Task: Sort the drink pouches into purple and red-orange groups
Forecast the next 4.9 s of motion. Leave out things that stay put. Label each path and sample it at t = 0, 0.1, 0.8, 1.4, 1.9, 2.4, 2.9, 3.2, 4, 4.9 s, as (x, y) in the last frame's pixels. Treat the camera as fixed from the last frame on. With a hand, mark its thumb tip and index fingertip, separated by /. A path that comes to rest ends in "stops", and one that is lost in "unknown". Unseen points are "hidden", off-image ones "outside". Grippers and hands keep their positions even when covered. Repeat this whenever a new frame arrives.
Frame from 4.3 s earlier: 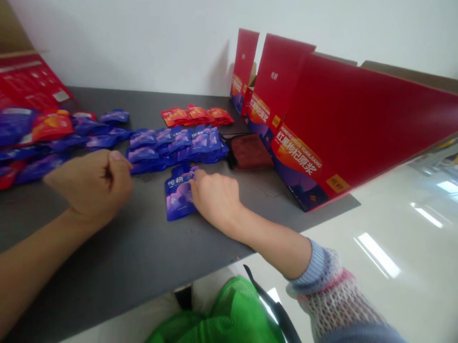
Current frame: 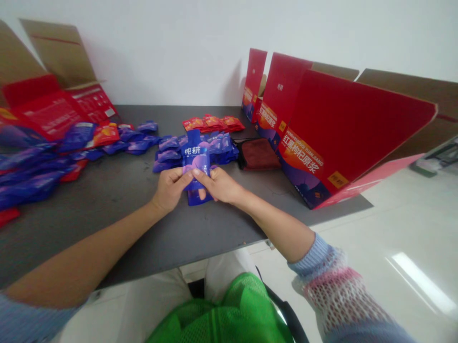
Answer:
purple drink pouch: (195, 160) (196, 158) (198, 169) (213, 176) (208, 164) (236, 182) (230, 179) (225, 185) (224, 184) (224, 180)
left hand: (194, 171)/(191, 185) (203, 183)/(198, 187) (201, 190)/(198, 192) (212, 196)/(208, 199) (206, 184)/(201, 195) (200, 194)/(193, 196) stops
right hand: (190, 169)/(201, 198) (191, 166)/(203, 197) (193, 163)/(207, 175) (219, 137)/(222, 159) (207, 151)/(209, 165) (230, 170)/(238, 169) (226, 164)/(233, 166) (223, 170)/(231, 172) (217, 168)/(223, 174) (214, 160)/(219, 171)

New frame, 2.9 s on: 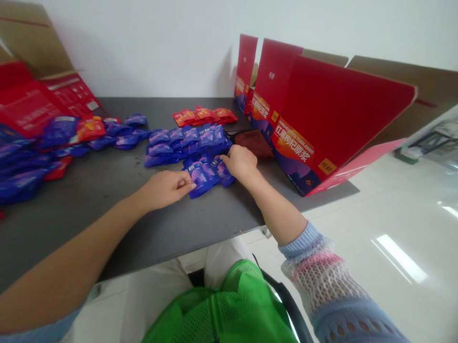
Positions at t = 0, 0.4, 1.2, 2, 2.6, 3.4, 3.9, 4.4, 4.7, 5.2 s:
purple drink pouch: hidden hidden hidden hidden (196, 160) (187, 159) (186, 145) (187, 160) (191, 161) (200, 163)
right hand: (220, 156)/(227, 158) (216, 161)/(225, 164) (211, 160)/(217, 166) (207, 151)/(213, 162) (188, 154)/(197, 163) (179, 182)/(185, 166) (187, 165)/(188, 165) (182, 164)/(199, 175) (197, 144)/(209, 163) (209, 135)/(216, 150)

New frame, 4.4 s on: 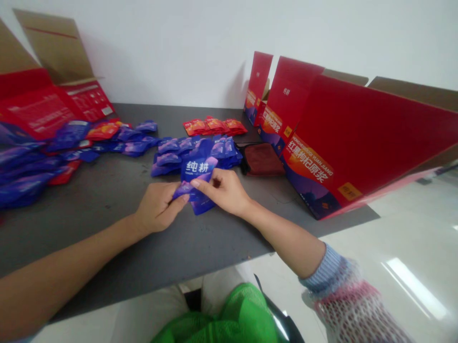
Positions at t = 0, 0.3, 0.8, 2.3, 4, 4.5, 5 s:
purple drink pouch: (196, 173) (201, 178) (219, 182) (249, 184) (241, 198) stops
left hand: (188, 194)/(181, 203) (185, 193)/(180, 202) (197, 203)/(189, 211) (185, 190)/(174, 198) (95, 159)/(62, 148) (96, 172)/(75, 172) (37, 140)/(13, 143)
right hand: (192, 179)/(207, 190) (209, 159)/(220, 179) (222, 150)/(227, 165) (247, 169)/(252, 170) (241, 169)/(246, 182) (241, 170)/(247, 180) (245, 158)/(247, 170)

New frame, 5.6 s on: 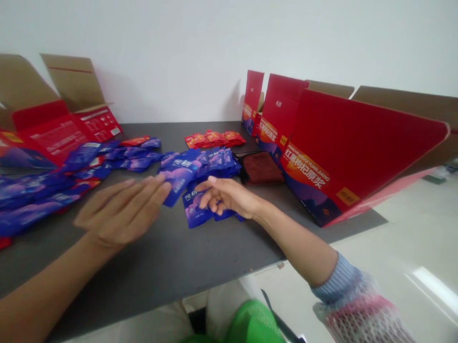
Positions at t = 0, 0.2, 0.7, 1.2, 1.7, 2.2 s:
purple drink pouch: (179, 173) (209, 181) (206, 182) (193, 184) (205, 198) (204, 186)
left hand: (157, 200)/(168, 188) (181, 211)/(201, 204) (200, 215)/(203, 207) (191, 212)/(181, 224) (191, 221)/(189, 229) (190, 212)/(191, 217)
right hand: (205, 177)/(200, 195) (204, 185)/(208, 196) (205, 192)/(209, 188) (189, 206)/(198, 209) (235, 153)/(229, 182) (206, 175)/(211, 176)

